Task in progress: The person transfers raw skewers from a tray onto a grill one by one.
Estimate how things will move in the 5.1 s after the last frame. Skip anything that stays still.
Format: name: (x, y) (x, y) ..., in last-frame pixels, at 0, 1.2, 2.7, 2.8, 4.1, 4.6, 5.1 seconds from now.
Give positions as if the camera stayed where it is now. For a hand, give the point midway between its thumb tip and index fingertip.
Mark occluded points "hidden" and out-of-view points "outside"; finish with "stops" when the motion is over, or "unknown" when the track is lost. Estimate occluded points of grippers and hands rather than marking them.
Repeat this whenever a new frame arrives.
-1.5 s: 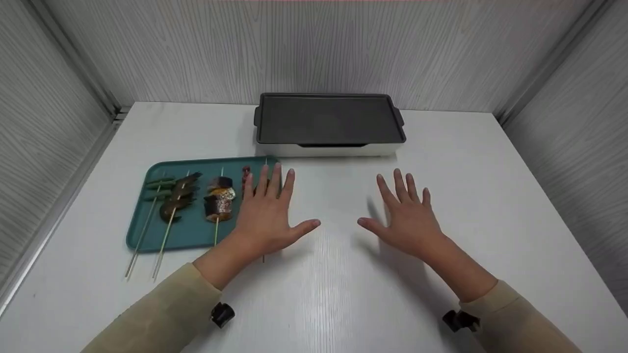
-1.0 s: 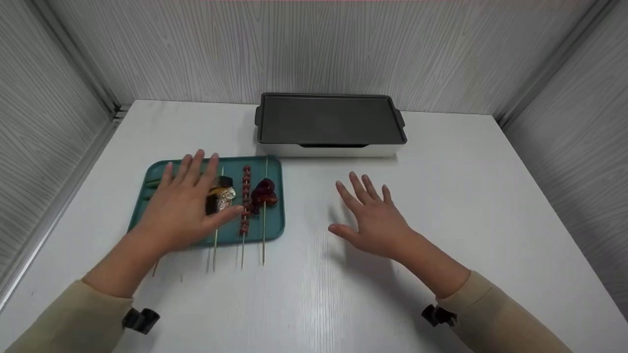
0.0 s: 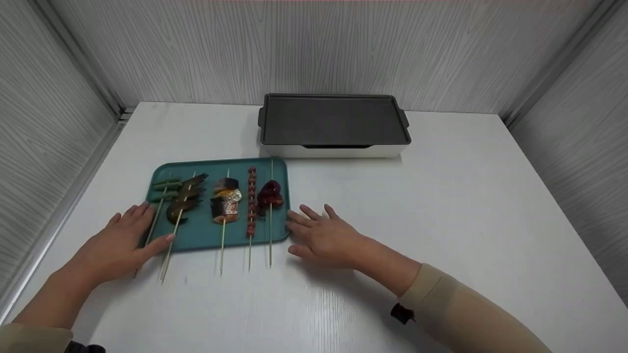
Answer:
teal tray: (218, 203) (291, 203) (336, 200) stops
dark red octopus skewer: (270, 198) (342, 201) (387, 198) (387, 198) (387, 198) (388, 197) (394, 196)
red sausage skewer: (251, 205) (325, 207) (368, 204) stops
fish chunk skewer: (226, 201) (298, 202) (343, 199) stops
green vegetable skewer: (165, 191) (240, 188) (285, 185) stops
right hand: (285, 231) (357, 231) (402, 226) (402, 226) (389, 233) (389, 238) (398, 234)

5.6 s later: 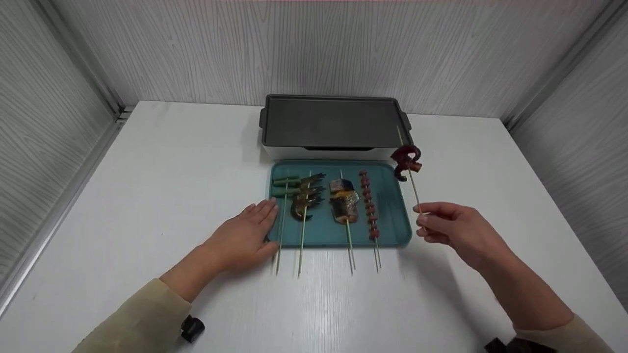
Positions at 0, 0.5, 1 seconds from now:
dark red octopus skewer: (407, 163) (400, 120) (387, 121)
right hand: (412, 209) (399, 156) (388, 147)

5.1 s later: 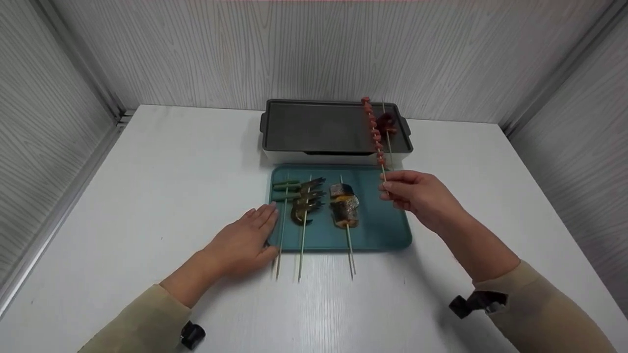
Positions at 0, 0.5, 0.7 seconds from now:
right hand: (378, 177) (371, 157) (367, 155)

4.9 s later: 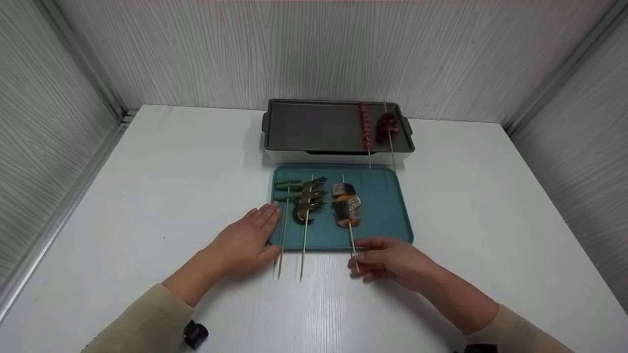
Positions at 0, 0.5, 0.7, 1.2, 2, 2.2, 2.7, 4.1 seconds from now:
fish chunk skewer: (346, 206) (348, 204) (349, 204) (349, 199) (352, 135) (347, 124) (345, 121) (341, 124)
right hand: (351, 244) (356, 244) (357, 245) (360, 245) (356, 186) (348, 172) (342, 154) (337, 153)

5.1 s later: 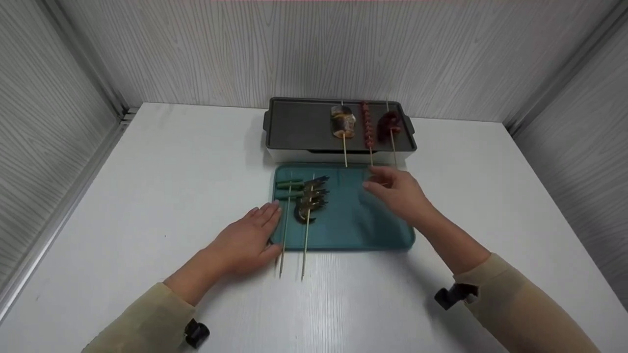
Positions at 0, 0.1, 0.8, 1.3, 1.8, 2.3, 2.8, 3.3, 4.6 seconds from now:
left hand: (277, 221) (277, 222) (278, 222) (277, 222) (277, 222) (277, 220) (273, 211) (265, 216) (275, 235)
right hand: (362, 172) (369, 175) (388, 204) (387, 215) stops

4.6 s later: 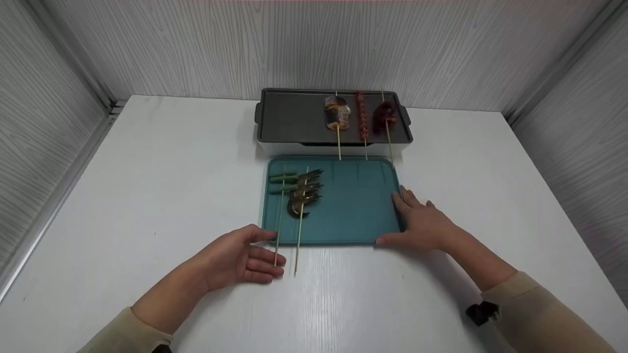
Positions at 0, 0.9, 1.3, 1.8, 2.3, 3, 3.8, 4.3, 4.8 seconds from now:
green vegetable skewer: (284, 182) (283, 183) (283, 183) (283, 182) (281, 177) (282, 166) (279, 124) (275, 105) (274, 99)
left hand: (268, 230) (271, 233) (275, 237) (274, 235) (273, 234) (270, 232) (269, 189) (270, 163) (270, 152)

